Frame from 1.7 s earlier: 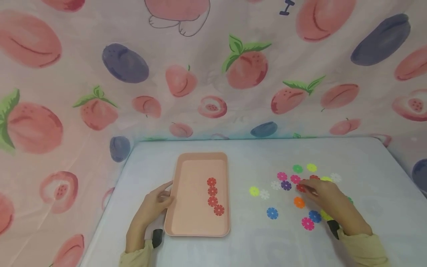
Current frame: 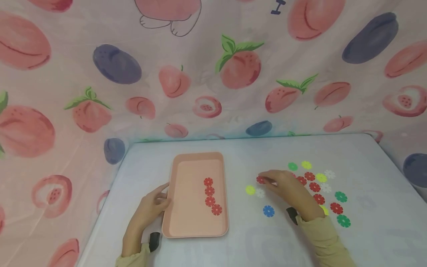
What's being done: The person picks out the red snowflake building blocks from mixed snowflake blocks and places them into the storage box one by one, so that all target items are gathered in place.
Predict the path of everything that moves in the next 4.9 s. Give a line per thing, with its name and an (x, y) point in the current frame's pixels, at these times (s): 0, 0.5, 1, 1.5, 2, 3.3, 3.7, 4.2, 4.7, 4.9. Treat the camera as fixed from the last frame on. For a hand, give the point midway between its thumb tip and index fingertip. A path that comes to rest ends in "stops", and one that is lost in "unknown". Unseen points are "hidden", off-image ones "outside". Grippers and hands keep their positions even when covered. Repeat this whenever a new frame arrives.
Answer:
red snowflake block: (262, 180) (247, 179) (235, 181) (225, 180) (216, 181) (211, 183) (211, 186) stops
right hand: (261, 182) (247, 183) (234, 183) (225, 183) (216, 183) (213, 184) (212, 187) (210, 188) stops

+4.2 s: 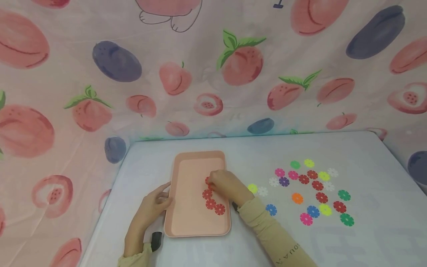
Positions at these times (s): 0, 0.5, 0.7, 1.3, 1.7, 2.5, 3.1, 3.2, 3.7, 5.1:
right hand: (212, 187) (210, 186) (209, 186) (213, 184) (218, 183) (233, 179) (249, 177) (252, 176) (264, 176) (290, 175)

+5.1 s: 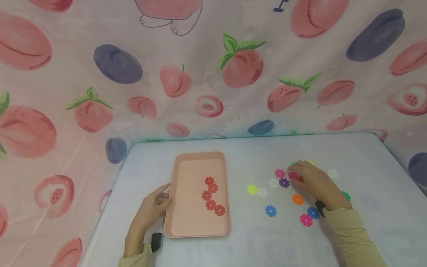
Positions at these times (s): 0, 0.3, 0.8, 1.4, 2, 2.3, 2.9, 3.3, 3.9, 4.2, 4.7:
red snowflake block: (302, 179) (302, 179) (302, 179) (303, 179) (303, 178) (304, 176) (306, 175) (303, 173) (296, 172) (291, 170) (281, 170)
right hand: (290, 176) (294, 178) (298, 180) (300, 182) (300, 183) (299, 181) (304, 179) (303, 177) (296, 175) (291, 173) (281, 173)

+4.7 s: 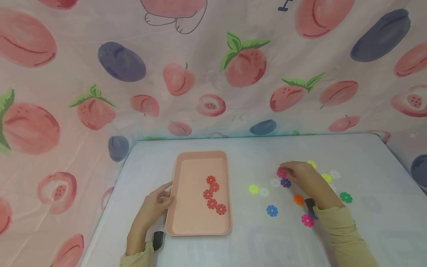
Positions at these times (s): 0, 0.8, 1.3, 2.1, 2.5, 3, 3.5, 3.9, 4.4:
red snowflake block: (283, 170) (265, 171) (254, 171) (241, 173) (236, 173) (230, 173) (224, 173) (220, 172) (217, 173)
right hand: (283, 172) (265, 173) (254, 174) (240, 176) (235, 176) (229, 176) (224, 176) (220, 176) (217, 176)

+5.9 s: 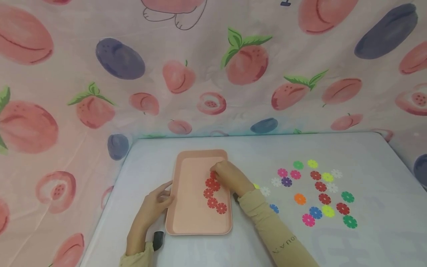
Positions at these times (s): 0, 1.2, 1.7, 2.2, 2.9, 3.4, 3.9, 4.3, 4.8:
right hand: (213, 175) (216, 173) (224, 171) (237, 169) (253, 168) (268, 171) (282, 174) (290, 176) (298, 179)

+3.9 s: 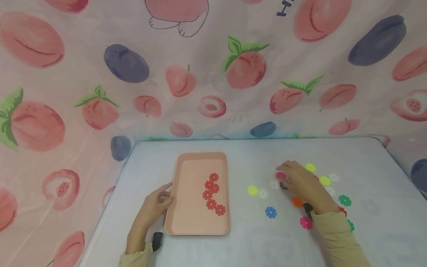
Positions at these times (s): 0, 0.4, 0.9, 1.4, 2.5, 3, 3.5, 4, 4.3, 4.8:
red snowflake block: (318, 189) (318, 189) (318, 189) (318, 189) (318, 189) (318, 189) (319, 187) (318, 186) (317, 184) (314, 181)
right hand: (280, 176) (288, 179) (296, 182) (303, 185) (310, 192) (312, 193) (313, 192) (314, 188) (315, 189) (312, 186)

